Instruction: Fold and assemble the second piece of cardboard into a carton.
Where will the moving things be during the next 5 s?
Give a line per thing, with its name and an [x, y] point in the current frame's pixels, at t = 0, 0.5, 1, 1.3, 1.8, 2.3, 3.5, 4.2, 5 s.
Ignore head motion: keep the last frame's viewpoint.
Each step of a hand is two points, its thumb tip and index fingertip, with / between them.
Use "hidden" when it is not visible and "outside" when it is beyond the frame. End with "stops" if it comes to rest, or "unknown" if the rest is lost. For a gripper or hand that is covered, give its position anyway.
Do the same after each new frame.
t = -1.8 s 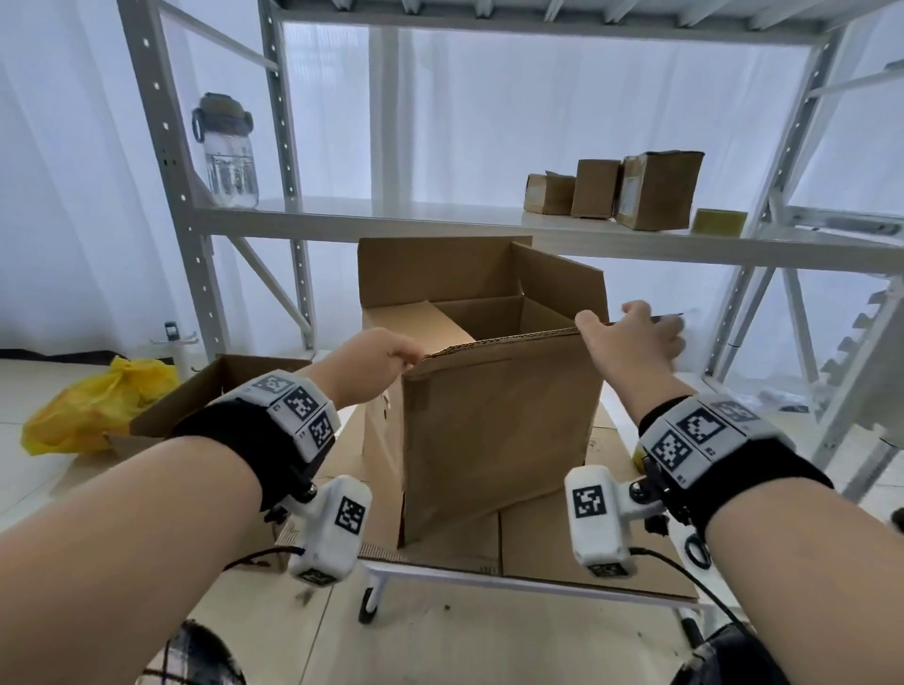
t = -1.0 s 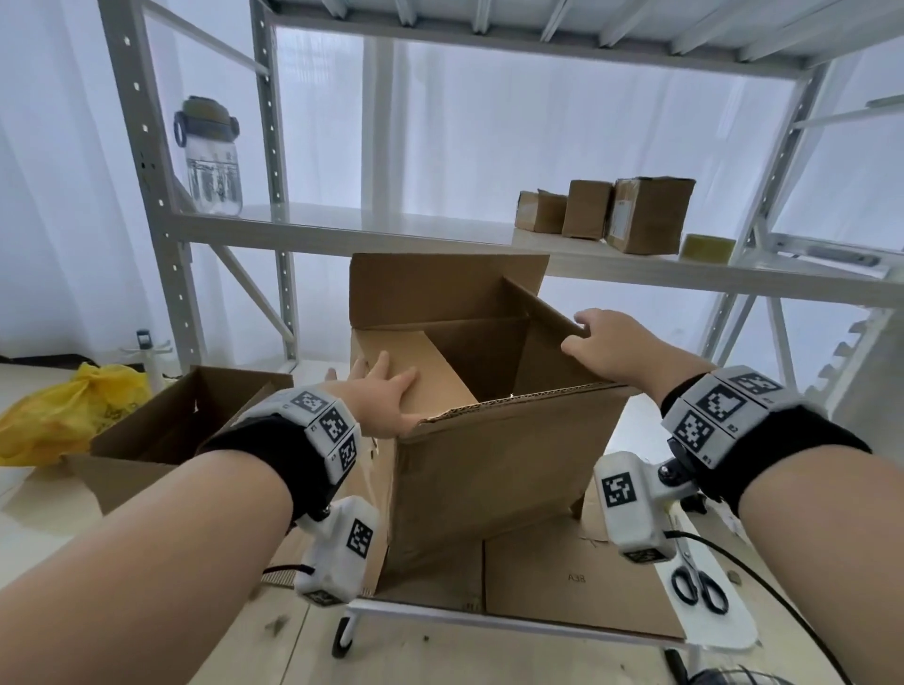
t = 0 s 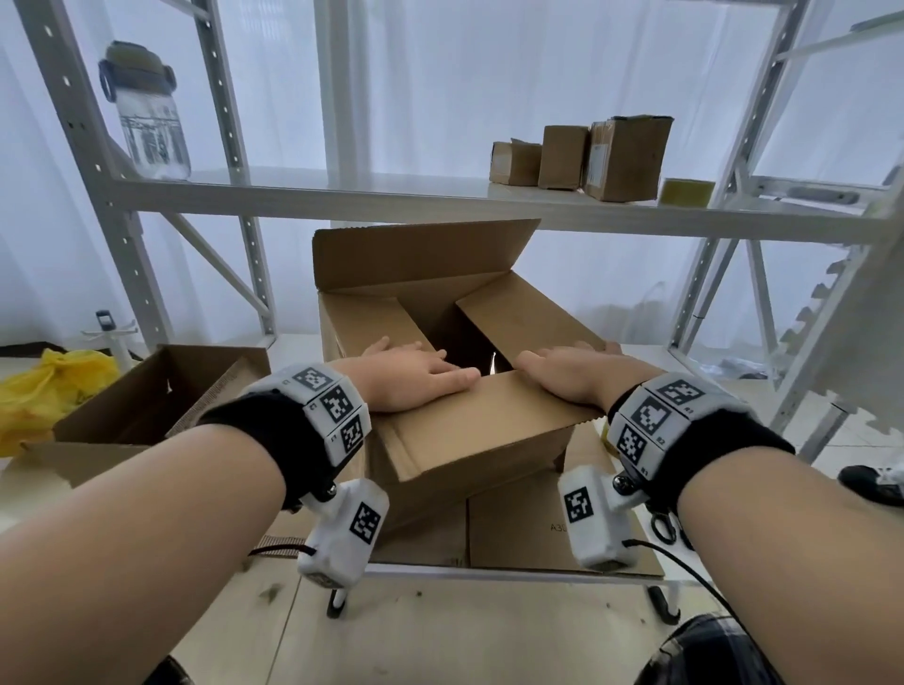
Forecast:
large brown cardboard carton: [466, 403] [457, 382] [445, 391] [442, 379] [431, 385] [439, 381] [421, 397] [441, 401] [427, 399]
left hand: [475, 371]/[460, 373] [388, 333]/[390, 367] [378, 319]/[372, 351] [375, 319]/[337, 274] [377, 339]/[323, 262] [381, 309]/[367, 255] [322, 321]/[335, 309] [320, 335]/[343, 322] [305, 346]/[332, 327]
right hand: [519, 354]/[523, 378] [476, 238]/[498, 298] [459, 280]/[453, 269] [433, 278]/[439, 253] [416, 321]/[422, 316] [440, 319]/[436, 323] [543, 317]/[536, 349] [572, 401]/[560, 415] [529, 403]/[520, 420]

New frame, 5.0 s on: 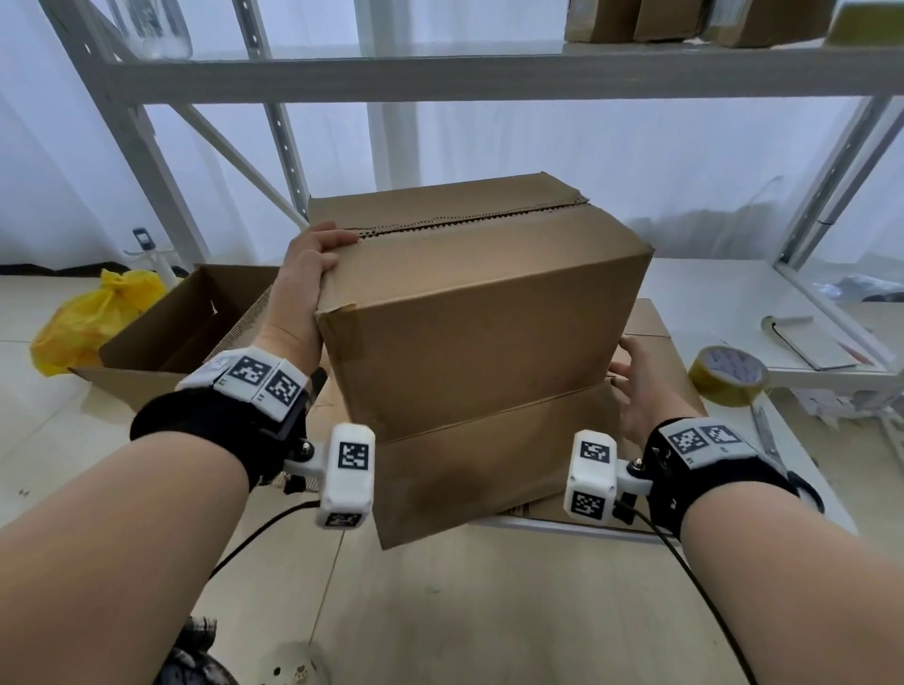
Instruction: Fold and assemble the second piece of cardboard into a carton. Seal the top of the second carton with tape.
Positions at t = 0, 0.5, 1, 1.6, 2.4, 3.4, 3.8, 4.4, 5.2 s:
large brown cardboard carton: [480, 332] [499, 364] [495, 362] [500, 373] [510, 395] [488, 379] [491, 379] [515, 389] [480, 389]
roll of yellowish packing tape: [727, 374] [727, 374] [727, 374] hidden hidden [739, 366] [721, 363] [619, 208] [444, 235]
left hand: [329, 265]/[359, 241] [404, 326]/[413, 308] [442, 318]/[409, 294] [434, 297]/[395, 277] [453, 312]/[411, 286] [640, 306]/[610, 290] [636, 300]/[613, 284] [520, 306]/[489, 281] [424, 311]/[410, 301]
right hand: [610, 337]/[596, 357] [608, 259]/[619, 266] [553, 300]/[583, 291] [581, 284]/[628, 289] [575, 318]/[610, 292] [710, 396]/[711, 374] [724, 368]/[715, 349] [598, 219]/[612, 169] [474, 231]/[504, 202]

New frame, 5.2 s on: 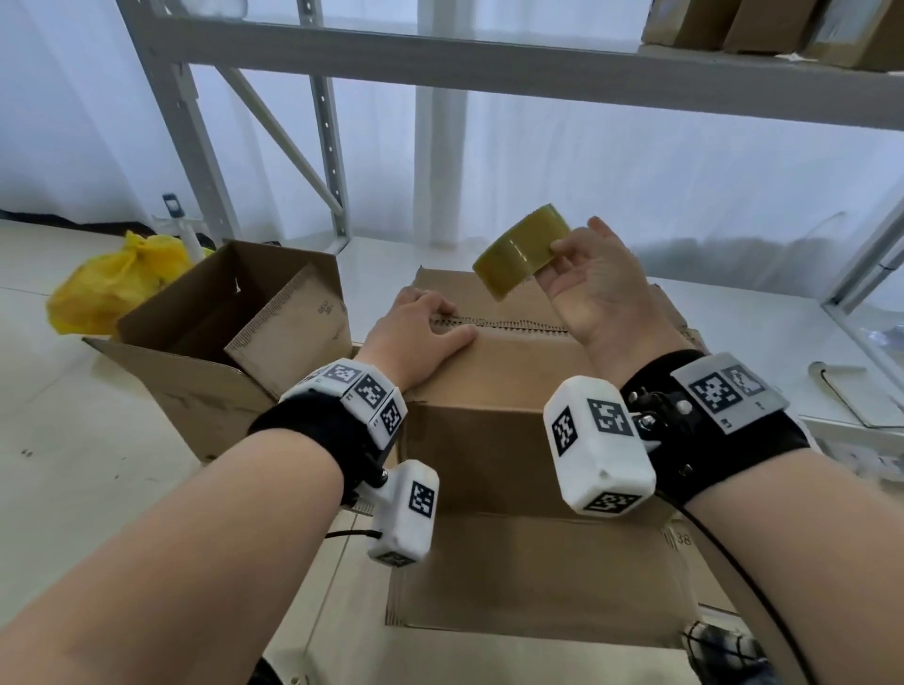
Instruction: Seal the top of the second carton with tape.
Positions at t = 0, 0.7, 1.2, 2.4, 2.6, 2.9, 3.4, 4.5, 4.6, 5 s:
large brown cardboard carton: [530, 424] [539, 437] [545, 435] [538, 425] stops
roll of yellowish packing tape: [521, 251] [518, 284] [513, 292] [480, 297] [478, 297] [480, 301] [484, 295] [488, 261] [487, 255] [474, 253]
left hand: [474, 328]/[457, 312] [483, 353]/[453, 296] [486, 349]/[456, 304] [440, 292]/[436, 290] [440, 293]/[435, 295] [450, 295]/[436, 283] [439, 283]/[438, 285] [414, 221]/[405, 230] [413, 214]/[401, 218] [402, 206]/[388, 212]
right hand: [546, 247]/[579, 216] [553, 264]/[555, 255] [515, 312]/[518, 294] [464, 313]/[471, 313] [462, 316]/[471, 316] [462, 317]/[477, 321] [460, 304]/[487, 318] [434, 207]/[436, 212] [432, 209]/[437, 215] [442, 205]/[434, 209]

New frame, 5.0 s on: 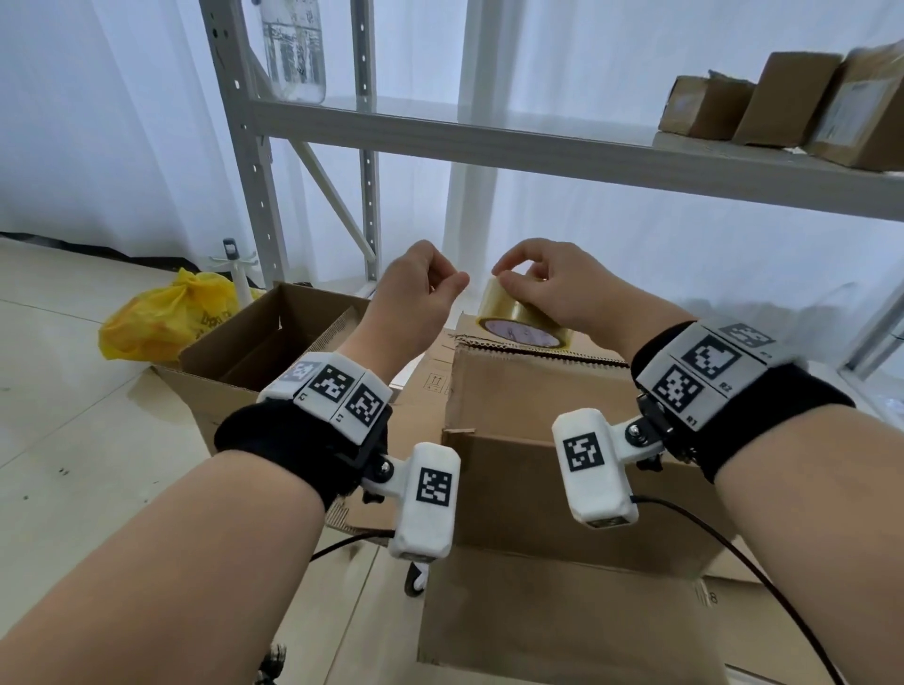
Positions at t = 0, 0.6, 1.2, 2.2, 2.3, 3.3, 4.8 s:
large brown cardboard carton: [579, 459] [579, 459] [573, 468] [558, 469] stops
roll of yellowish packing tape: [524, 314] [558, 334] [565, 358] [511, 356] stops
left hand: [463, 271]/[451, 275] [465, 284]/[427, 255] [497, 385]/[482, 349] [447, 347]/[444, 353] [443, 352]/[438, 355] [441, 356]/[434, 371] [463, 369]/[449, 370]
right hand: [499, 272]/[491, 275] [518, 285]/[521, 291] [512, 312]/[518, 319] [479, 326]/[487, 331] [477, 326]/[484, 330] [466, 310]/[489, 325] [468, 311]/[484, 311]

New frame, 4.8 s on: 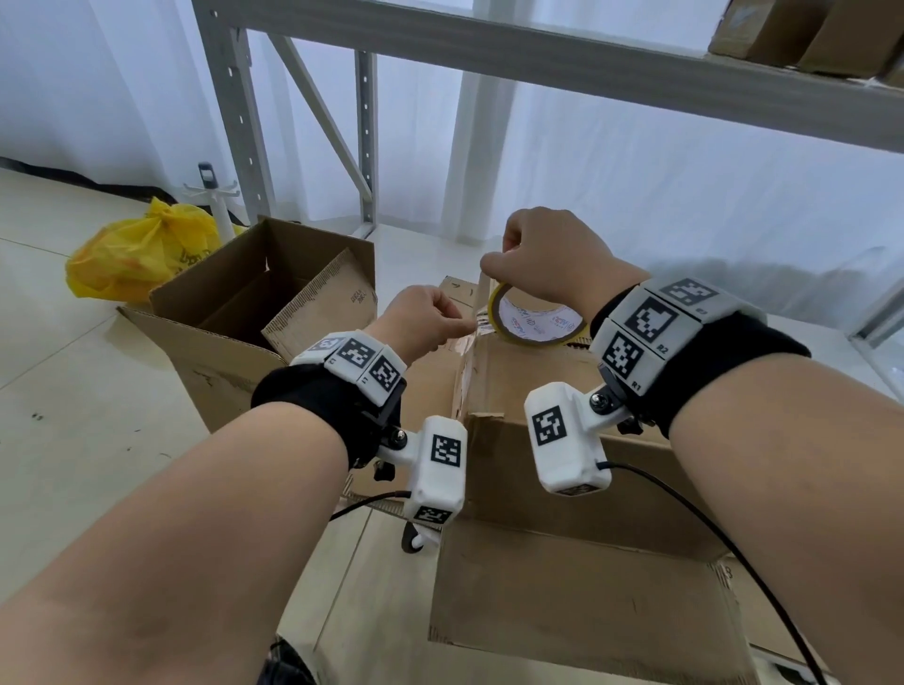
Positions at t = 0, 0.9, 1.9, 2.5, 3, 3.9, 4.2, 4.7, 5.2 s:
large brown cardboard carton: [593, 445] [593, 445] [606, 445] [608, 451] [606, 454] [612, 452] [614, 454] [610, 453] [617, 457]
roll of yellowish packing tape: [538, 306] [538, 306] [599, 300] [601, 327] [595, 328] [594, 329] [600, 321] [607, 300] [606, 300]
left hand: [478, 325]/[461, 325] [468, 295]/[481, 325] [510, 344]/[497, 293] [510, 343]/[509, 299] [537, 359]/[531, 317] [517, 350]/[514, 327] [545, 361]/[506, 303] [547, 340]/[509, 312] [536, 348]/[500, 297]
right hand: [490, 256]/[508, 257] [497, 257]/[510, 258] [535, 272]/[552, 269] [561, 303]/[583, 299] [562, 274]/[565, 283] [566, 275]/[578, 285] [560, 260]/[565, 265] [619, 322]/[634, 338] [622, 331]/[670, 327]

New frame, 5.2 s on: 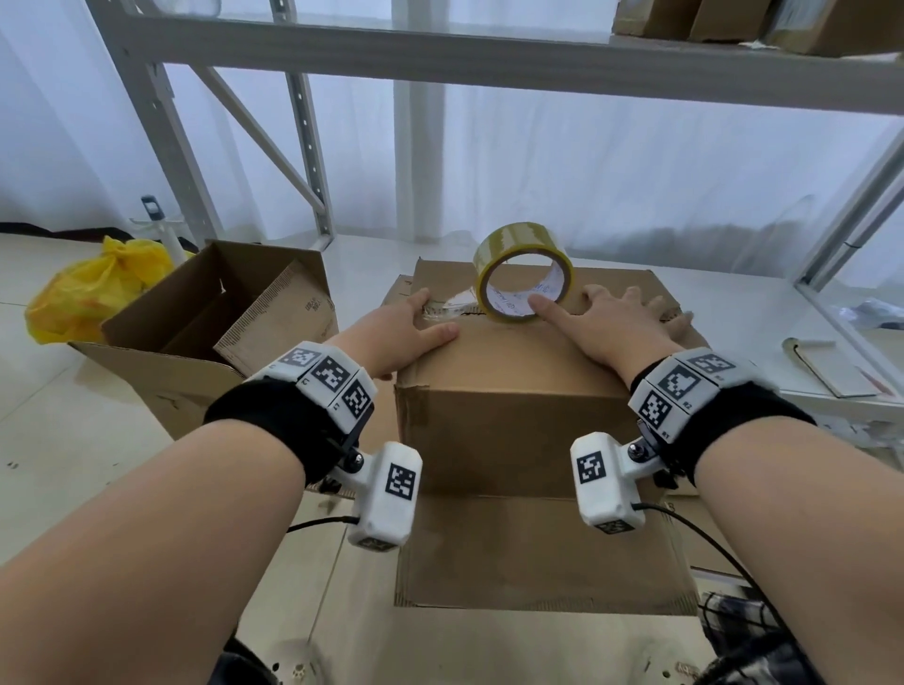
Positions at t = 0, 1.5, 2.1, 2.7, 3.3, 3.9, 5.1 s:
large brown cardboard carton: [544, 412] [494, 420] [507, 423] [498, 426] [494, 426] [497, 426] [503, 430]
roll of yellowish packing tape: [523, 273] [465, 291] [516, 292] [507, 293] [498, 295] [503, 293] [550, 300]
left hand: [458, 324]/[427, 283] [449, 328]/[407, 278] [456, 335]/[412, 286] [442, 347]/[396, 296] [424, 332]/[384, 339] [400, 325]/[399, 321] [471, 349]/[443, 301]
right hand: [533, 298]/[588, 290] [416, 250]/[463, 258] [479, 249]/[514, 270] [487, 236]/[488, 262] [476, 237]/[483, 222] [488, 244]/[493, 229] [519, 245]/[551, 265]

